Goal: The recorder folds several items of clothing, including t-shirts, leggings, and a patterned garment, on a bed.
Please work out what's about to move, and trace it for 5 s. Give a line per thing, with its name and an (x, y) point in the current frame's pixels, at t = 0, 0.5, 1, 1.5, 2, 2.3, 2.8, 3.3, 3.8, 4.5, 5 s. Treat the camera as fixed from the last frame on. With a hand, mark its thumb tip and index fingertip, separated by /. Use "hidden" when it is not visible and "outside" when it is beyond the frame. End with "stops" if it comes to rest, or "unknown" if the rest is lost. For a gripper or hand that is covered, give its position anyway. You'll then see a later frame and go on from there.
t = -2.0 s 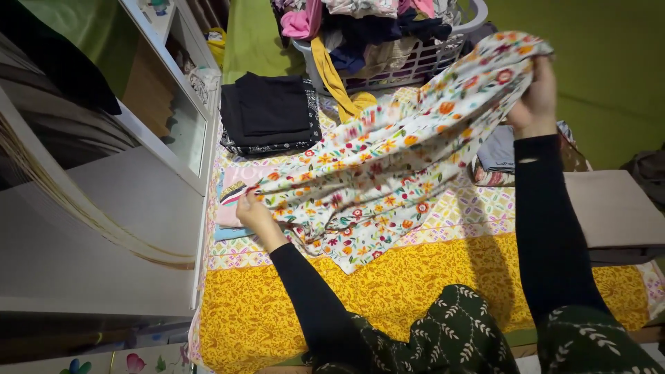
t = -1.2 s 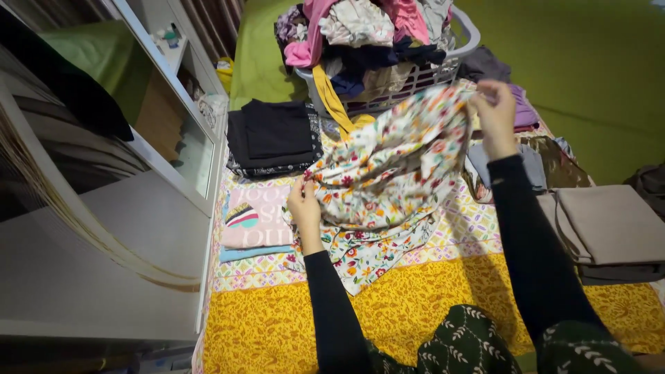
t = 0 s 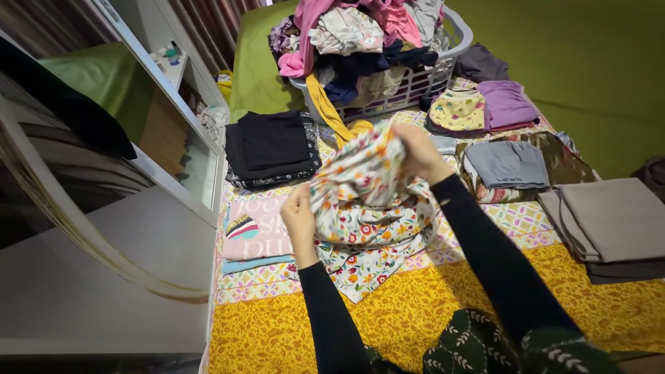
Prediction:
white floral garment: (364, 208) (376, 199) (370, 213) (355, 220) (364, 209) (370, 200) (381, 201) (379, 213) (368, 216) (368, 220) (356, 223)
left hand: (304, 185)/(309, 188) (389, 181)/(383, 178) (344, 188)/(338, 188) (410, 201)/(418, 165) (297, 197)/(292, 187) (308, 191)/(304, 166) (381, 199)/(363, 161) (378, 146)/(374, 153) (394, 177)/(397, 177) (309, 186)/(323, 178) (391, 204)/(379, 203)
right hand: (397, 124)/(385, 131) (387, 117)/(378, 127) (399, 144)/(404, 127) (377, 199)/(371, 186) (426, 137)/(421, 129) (416, 131)/(426, 89) (461, 122)/(451, 107) (422, 125)/(413, 119) (390, 204)/(387, 201) (449, 144)/(448, 133) (398, 187)/(400, 191)

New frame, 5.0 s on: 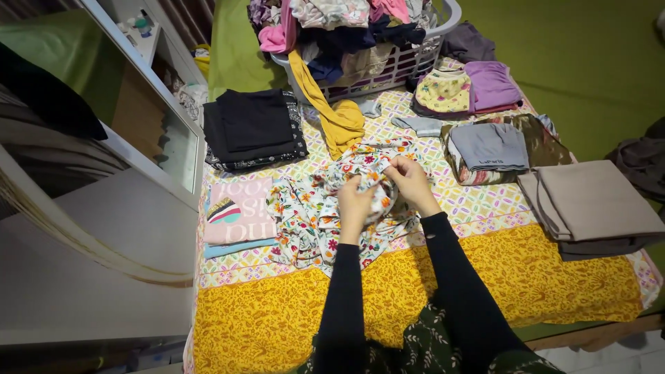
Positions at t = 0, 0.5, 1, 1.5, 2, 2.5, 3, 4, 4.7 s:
white floral garment: (343, 205) (343, 207) (346, 206) (345, 204) (348, 205) (354, 198) (349, 193) (360, 188) (350, 209)
left hand: (378, 185)/(366, 184) (354, 171)/(352, 189) (339, 174)/(340, 166) (354, 172)/(350, 165) (375, 177)/(376, 168) (349, 160)/(356, 151) (353, 161)/(365, 155) (278, 161)/(265, 157) (347, 176)/(379, 192)
right hand: (385, 168)/(387, 172) (363, 179)/(378, 167) (375, 172)/(373, 176) (374, 177)/(367, 174) (408, 145)/(388, 138) (390, 158)/(380, 155) (391, 158)/(380, 153) (484, 136)/(493, 129) (389, 209)/(382, 201)

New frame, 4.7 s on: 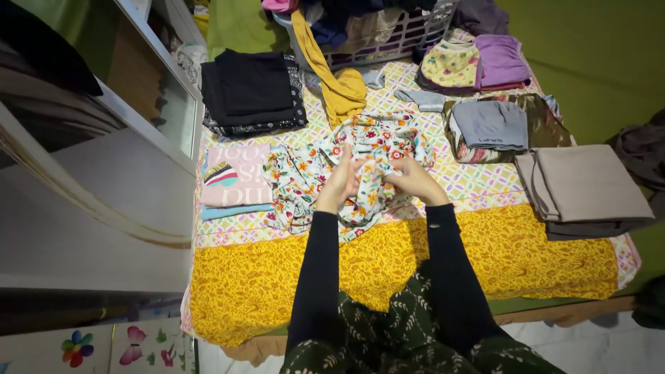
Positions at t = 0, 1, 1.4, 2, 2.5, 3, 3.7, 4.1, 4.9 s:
white floral garment: (348, 177) (369, 182) (370, 171) (353, 164) (349, 182) (356, 185) stops
left hand: (346, 144)/(378, 162) (372, 120)/(391, 109) (343, 138)/(340, 130) (273, 98)/(282, 92) (383, 154)/(379, 155) (349, 141)/(357, 135) (358, 138)/(373, 136) (368, 146)/(352, 140) (361, 133)/(358, 141)
right hand: (386, 178)/(380, 169) (399, 143)/(399, 131) (428, 114)/(428, 115) (425, 135)/(423, 127) (398, 147)/(401, 130) (402, 137)/(388, 135) (395, 138)/(385, 138) (412, 128)/(392, 123) (419, 130)/(433, 125)

